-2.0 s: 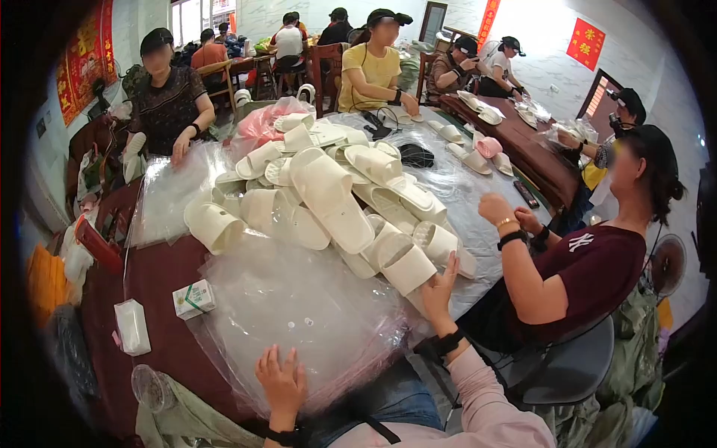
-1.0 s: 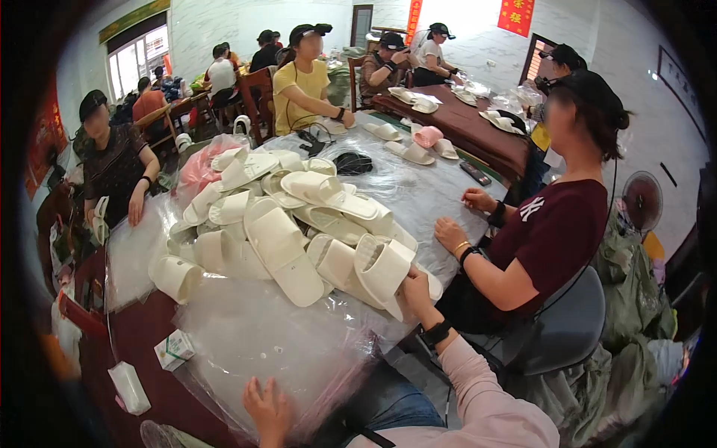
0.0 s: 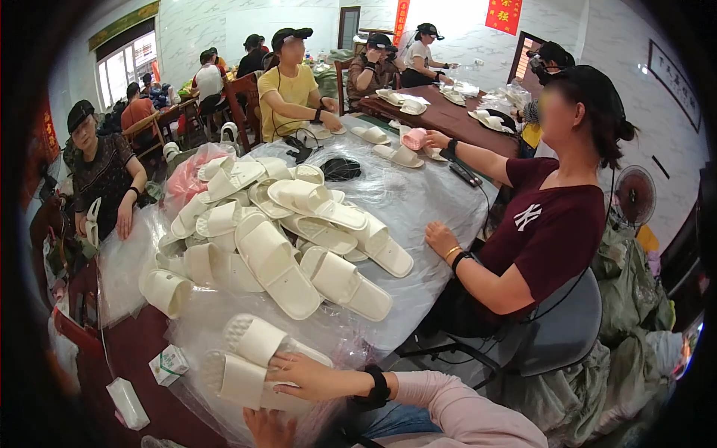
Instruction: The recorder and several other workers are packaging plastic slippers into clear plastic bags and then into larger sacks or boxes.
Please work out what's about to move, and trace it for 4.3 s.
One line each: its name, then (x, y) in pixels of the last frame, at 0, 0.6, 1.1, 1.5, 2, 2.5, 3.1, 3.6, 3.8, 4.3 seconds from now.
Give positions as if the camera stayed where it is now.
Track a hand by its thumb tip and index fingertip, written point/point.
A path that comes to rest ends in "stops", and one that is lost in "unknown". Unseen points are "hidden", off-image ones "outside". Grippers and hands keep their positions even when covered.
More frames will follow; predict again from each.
pair of cream slippers: (264, 363) (270, 368) (270, 368) (270, 368) (270, 368) (270, 368) (270, 369) (270, 366) (272, 366) (316, 398)
single cream slipper: (345, 283) (345, 283) (349, 279) (369, 262) (397, 241) (390, 248) stops
right hand: (280, 385)/(265, 375) (303, 320)/(291, 299) (324, 305)/(305, 283) (349, 277)/(336, 266) (375, 253)/(369, 244) (321, 300)/(306, 277) (304, 371)/(292, 359) (267, 394)/(255, 377) (261, 385)/(256, 371) (336, 415)/(317, 400)

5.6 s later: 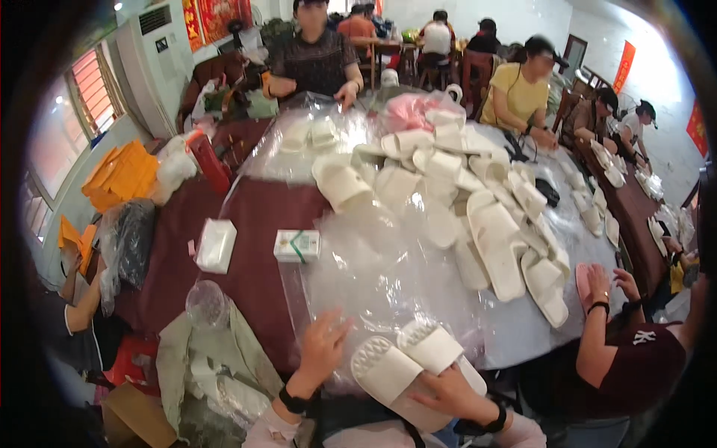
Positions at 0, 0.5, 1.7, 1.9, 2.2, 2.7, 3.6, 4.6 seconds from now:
pair of cream slippers: (417, 373) (398, 337) (400, 303) (399, 302) (396, 296) (398, 293) stops
clear plastic bag: (387, 291) (395, 287) (408, 298) (401, 295) (399, 294) (403, 290) (401, 296) (421, 305)
left hand: (343, 335)/(352, 320) (358, 339)/(372, 328) (359, 335)/(350, 319) (366, 342)/(367, 327) (366, 340)/(368, 326) (366, 342)/(373, 336) (367, 340)/(373, 345) (346, 352)/(355, 344)
right hand: (412, 397)/(414, 373) (375, 357)/(385, 340) (388, 324)/(401, 309) (382, 321)/(398, 305) (385, 311)/(400, 295) (383, 342)/(385, 318) (406, 339)/(414, 320) (436, 340)/(458, 332)

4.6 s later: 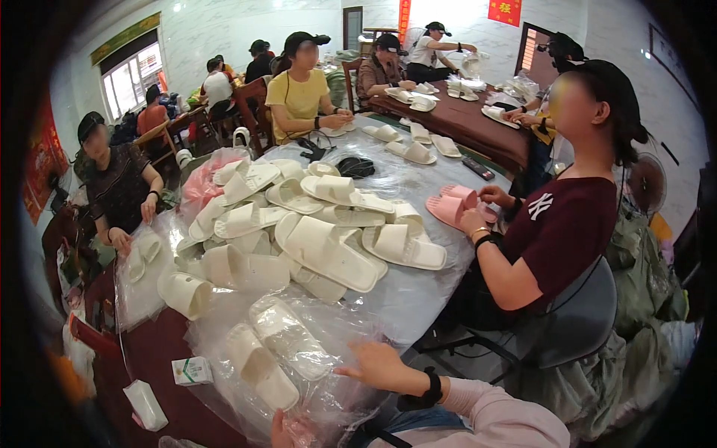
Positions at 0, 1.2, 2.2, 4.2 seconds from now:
pair of cream slippers: (277, 352) (280, 357) (270, 363) (273, 372)
clear plastic bag: (282, 361) (285, 362) (283, 367) (286, 375)
left hand: (289, 422)/(291, 411) (311, 413)/(318, 408) (319, 399)/(331, 388) (333, 392)/(339, 384)
right hand: (338, 367)/(353, 345) (321, 408)/(314, 386) (353, 426)/(339, 414) (362, 410)/(349, 413)

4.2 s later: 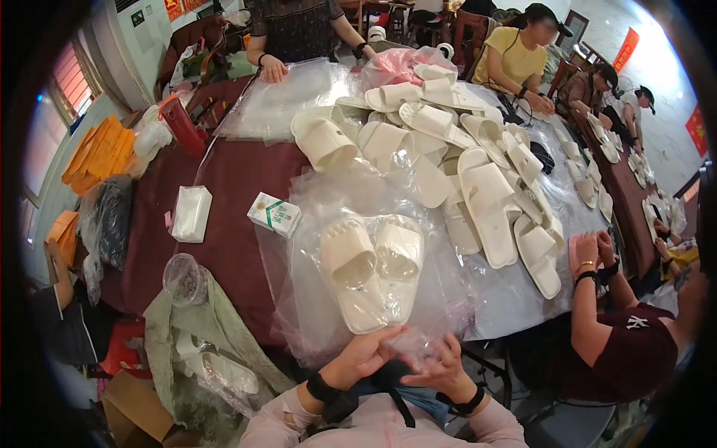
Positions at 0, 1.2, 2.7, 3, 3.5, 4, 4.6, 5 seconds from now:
pair of cream slippers: (372, 272) (376, 277) (377, 276) (379, 277) (381, 279) (380, 279) (382, 282) (381, 285)
left hand: (395, 326)/(405, 322) (404, 331)/(420, 335) (401, 330)/(411, 337) (400, 331)/(411, 336) (406, 332)/(416, 336) (407, 333)/(417, 333) (408, 349)/(415, 355) (407, 345)/(418, 347)
right hand: (409, 361)/(408, 358) (415, 340)/(407, 362) (410, 352)/(392, 342) (418, 350)/(406, 339) (411, 350)/(421, 338) (409, 347)/(407, 336) (421, 334)/(413, 360) (417, 340)/(407, 368)

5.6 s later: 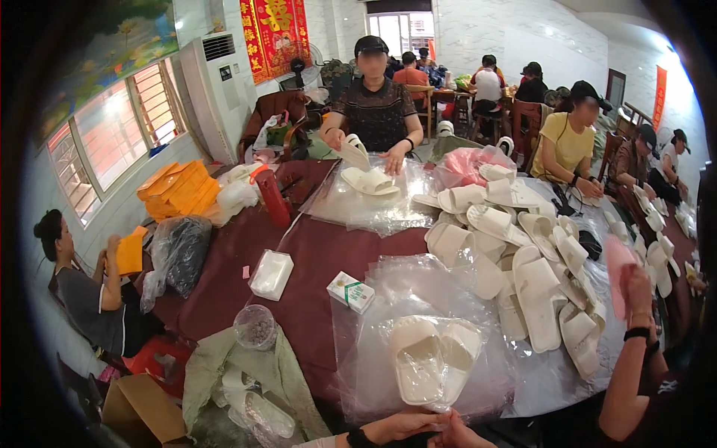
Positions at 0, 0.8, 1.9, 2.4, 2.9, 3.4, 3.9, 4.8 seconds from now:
pair of cream slippers: (435, 361) (434, 352) (434, 358) (433, 357) (434, 360) (439, 362) (436, 355) (297, 381)
clear plastic bag: (435, 365) (434, 358) (434, 364) (433, 363) (435, 365) (439, 366) (436, 361) (295, 385)
left hand: (445, 409)/(456, 415) (440, 406)/(445, 408) (444, 411)/(452, 413) (446, 408)/(455, 412) (445, 416)/(456, 414) (446, 416)/(456, 419) (445, 412)/(446, 420) (330, 401)/(357, 391)
right hand: (455, 410)/(419, 436) (431, 424)/(443, 409) (441, 425)/(446, 417) (448, 416)/(452, 417) (457, 413)/(448, 415) (449, 421)/(445, 428) (434, 434)/(425, 436) (460, 407)/(451, 408)

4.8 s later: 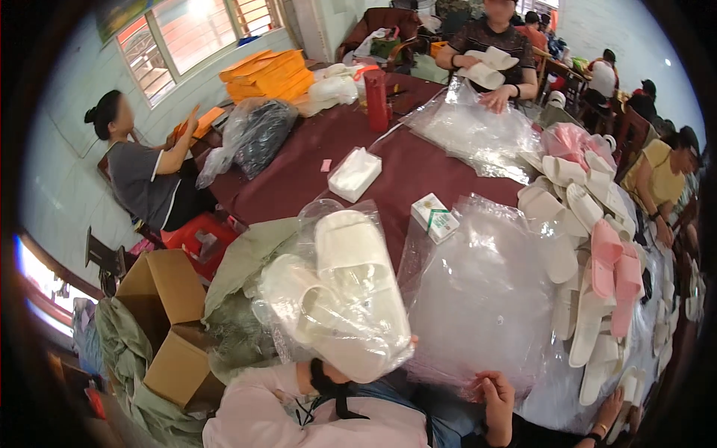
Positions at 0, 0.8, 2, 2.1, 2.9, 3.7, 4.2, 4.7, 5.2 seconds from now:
pair of cream slippers: (338, 293) (264, 316) (294, 328) stops
clear plastic bag: (336, 297) (266, 319) (295, 333) stops
green woven sack: (247, 291) (247, 291) (247, 291) (247, 291) (293, 306) (286, 310) (289, 311) (292, 306) (296, 303)
left hand: (372, 326)/(402, 324) (291, 309)/(294, 311) (273, 299)/(280, 313) (274, 300)/(280, 312) (256, 351)/(242, 351) (232, 349)/(234, 346) (246, 392)/(243, 392) (259, 319)/(237, 312) (233, 287)/(232, 285)
right hand: (487, 379)/(478, 376) (491, 371)/(483, 370) (482, 374)/(475, 371) (481, 374)/(474, 371) (482, 374)/(474, 374) (476, 369)/(469, 366) (481, 370)/(475, 369) (498, 365)/(515, 345) (501, 365)/(517, 345)

